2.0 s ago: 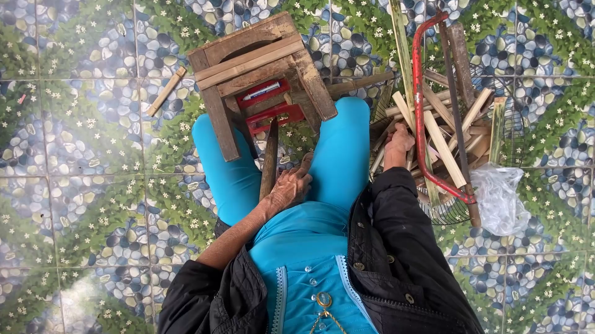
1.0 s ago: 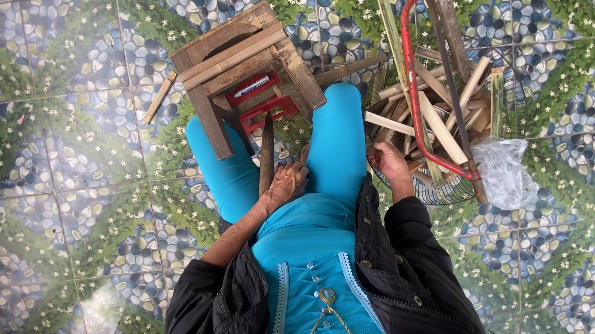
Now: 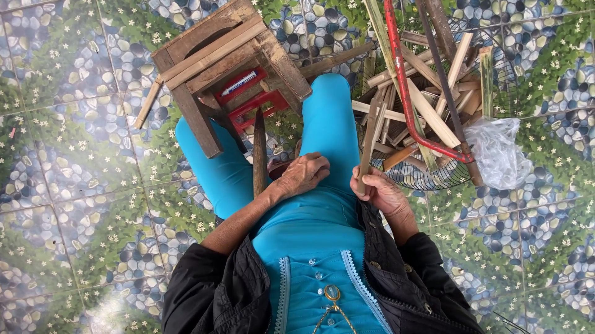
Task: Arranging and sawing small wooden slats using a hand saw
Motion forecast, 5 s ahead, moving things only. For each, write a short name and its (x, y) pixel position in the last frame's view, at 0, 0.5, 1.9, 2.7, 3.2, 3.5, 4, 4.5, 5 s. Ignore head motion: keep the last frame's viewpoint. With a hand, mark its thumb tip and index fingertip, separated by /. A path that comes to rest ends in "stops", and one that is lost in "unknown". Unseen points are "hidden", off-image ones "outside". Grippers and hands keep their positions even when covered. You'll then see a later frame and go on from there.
brown bamboo slat: (368, 148) (345, 130) (310, 67) (308, 61) (363, 118) (360, 104) (371, 102) (357, 87) (323, 65)
pale-edged bamboo slat: (377, 130) (367, 110) (324, 66) (323, 59) (372, 124) (368, 104) (380, 110) (366, 99) (337, 72)
left hand: (329, 173)/(325, 170) (349, 142)/(355, 138) (320, 52)/(332, 32) (326, 81)/(334, 69) (351, 150)/(355, 159) (343, 135)/(347, 157) (333, 148)/(337, 165) (327, 137)/(340, 154) (310, 104)/(330, 107)
right hand: (364, 177)/(355, 174) (328, 186)/(326, 175) (321, 147)/(325, 133) (317, 153)/(324, 143) (366, 141)/(348, 122) (345, 121)/(344, 111) (340, 136)/(346, 126) (334, 123)/(337, 111) (322, 81)/(328, 61)

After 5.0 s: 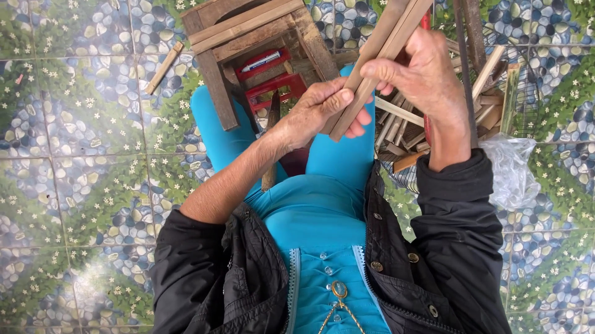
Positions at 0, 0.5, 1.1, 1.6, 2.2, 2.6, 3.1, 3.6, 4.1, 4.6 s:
brown bamboo slat: (369, 56) (360, 46) (357, 44) (332, 47) (362, 56) (350, 56) (346, 61) (334, 53) (335, 56) (324, 50)
pale-edged bamboo slat: (382, 65) (373, 55) (393, 63) (386, 143) hidden hidden hidden hidden hidden hidden
flat tan bamboo slat: hidden hidden hidden hidden hidden (411, 117) (423, 149) (356, 64) (350, 62) (338, 56)
left hand: (349, 94)/(366, 100) (348, 90)/(360, 86) (343, 95)/(353, 84) (329, 86)/(338, 83) (338, 115)/(347, 112) (329, 114)/(339, 115) (331, 106)/(345, 108) (328, 97)/(341, 92) (331, 101)/(341, 88) (330, 84)/(339, 76)
right hand: (364, 72)/(374, 52) (358, 64)/(361, 34) (385, 70)/(382, 52) (393, 159)/(399, 159) (395, 127)/(397, 130) (407, 136)/(417, 135) (432, 181)/(424, 177) (330, 142)/(327, 135) (327, 129)/(328, 124) (331, 111)/(333, 109)

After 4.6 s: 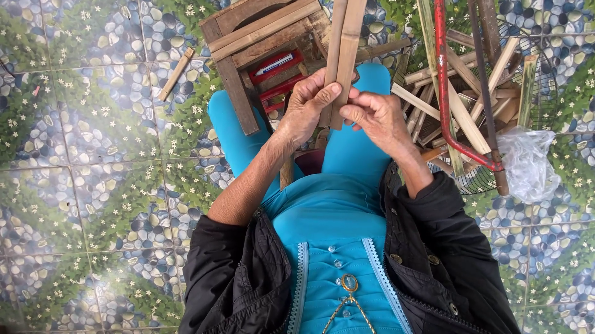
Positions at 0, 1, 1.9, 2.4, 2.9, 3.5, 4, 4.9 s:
brown bamboo slat: (334, 51) (332, 13) (326, 4) (327, 30) (318, 19) (293, 8) (270, 28) (281, 26)
flat tan bamboo slat: (348, 56) (344, 17) (348, 4) (343, 33) (337, 21) (299, 23) (275, 44) (282, 47)
left hand: (341, 85)/(349, 76) (282, 57)/(289, 53) (327, 46)/(309, 1) (313, 38)/(325, 33) (302, 51)/(292, 51) (264, 24)/(269, 23) (228, 29)/(236, 30) (239, 45)/(241, 42)
right hand: (343, 112)/(344, 109) outside/(345, 2) (317, 8)/(316, 2) outside outside outside (319, 7)/(318, 9) (318, 16)/(319, 4)

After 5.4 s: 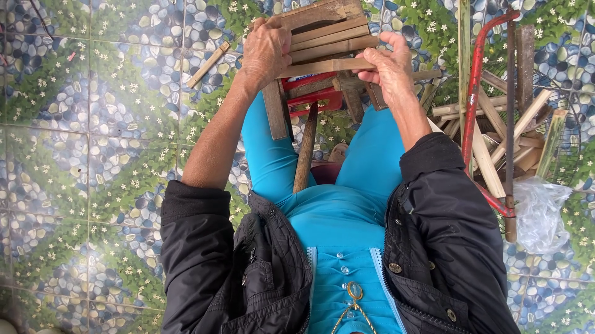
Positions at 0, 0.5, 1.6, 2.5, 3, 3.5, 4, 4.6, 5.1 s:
flat tan bamboo slat: (325, 67) (345, 71) (443, 149) stops
short tan bamboo slat: hidden hidden hidden hidden hidden hidden hidden (434, 161) (408, 115)
left hand: (280, 57)/(282, 51) (282, 57)/(285, 52) (290, 58)/(289, 55) (272, 51)/(271, 54) (290, 56)/(292, 57) (294, 68)/(294, 67) (304, 74)/(302, 73) (358, 131)/(360, 131) (417, 156)/(420, 162)
right hand: (367, 50)/(381, 33) (402, 55)/(404, 37) (435, 183)/(439, 178) (438, 215)/(443, 221) (441, 201)/(462, 195) (451, 195)/(471, 191) (452, 174)/(465, 172) (418, 171)/(428, 174) (397, 168)/(386, 169)

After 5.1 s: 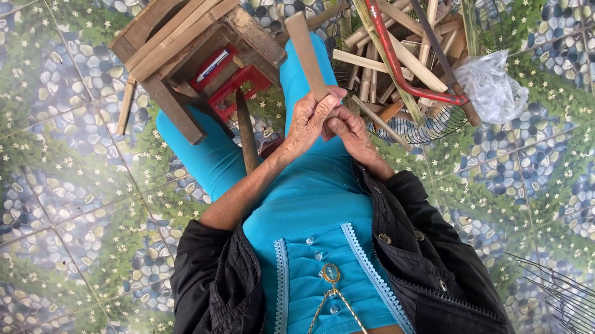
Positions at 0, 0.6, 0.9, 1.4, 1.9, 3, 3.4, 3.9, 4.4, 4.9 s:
flat tan bamboo slat: (367, 72) (367, 72) (367, 72) (374, 67) (374, 89) (277, 58) (270, 52) (274, 49) (261, 49) (258, 47)
short tan bamboo slat: (309, 63) (296, 62) (294, 60) (287, 66) (298, 70) (291, 91) (287, 91) (287, 94) (279, 100) (278, 102)
left hand: (332, 100)/(341, 103) (311, 95)/(318, 103) (309, 94)/(315, 102) (301, 95)/(310, 102) (308, 95)/(313, 104) (309, 100)/(307, 103) (306, 99)/(303, 102) (306, 101)/(304, 104) (299, 104)/(295, 107) (298, 106)/(295, 108)
right hand: (329, 119)/(322, 124) (408, 114)/(407, 110) (369, 92)/(376, 86) (371, 85)/(382, 82) (372, 144)/(368, 139) (340, 84)/(344, 66) (354, 101)/(350, 98) (360, 80)/(370, 48) (357, 61)/(359, 52) (364, 60)/(375, 57)

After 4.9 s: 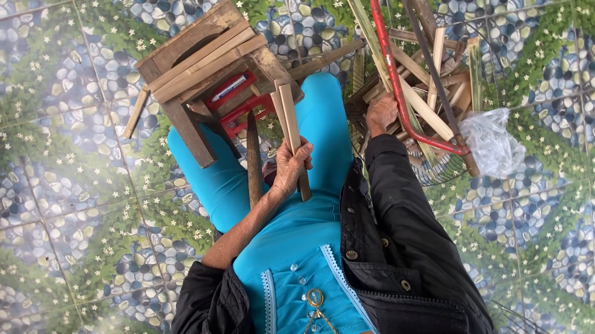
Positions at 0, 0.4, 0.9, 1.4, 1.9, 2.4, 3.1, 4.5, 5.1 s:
flat tan bamboo slat: (291, 124) (288, 125) (299, 118) (309, 115) (301, 118) (302, 120) (300, 119) stops
short tan bamboo slat: (292, 138) (289, 139) (297, 133) (304, 132) (299, 134) (299, 136) (298, 134) stops
thin pale bamboo slat: hidden (372, 92) (372, 113) (306, 134) (304, 132) stops
red bow saw: (392, 72) (392, 72) (392, 72) (392, 72) (392, 72) (392, 72) (367, 84) (354, 77) (354, 77)
long green bamboo strip: (383, 70) (383, 70) (383, 70) (383, 70) (383, 70) (377, 96) (379, 97) (372, 86) (372, 86)
left hand: (311, 144)/(307, 145) (309, 145)/(305, 146) (315, 141)/(314, 138) (310, 130)/(321, 130) (318, 137)/(313, 139) (318, 136)/(313, 139) (318, 139)/(312, 140) stops
right hand: (376, 99)/(386, 98) (369, 100)/(382, 101) (361, 137)/(360, 141) (312, 190)/(316, 195) (380, 148)/(395, 143) (394, 151)/(393, 150) (380, 136)/(373, 138) (403, 143)/(405, 124) (413, 145)/(412, 143)

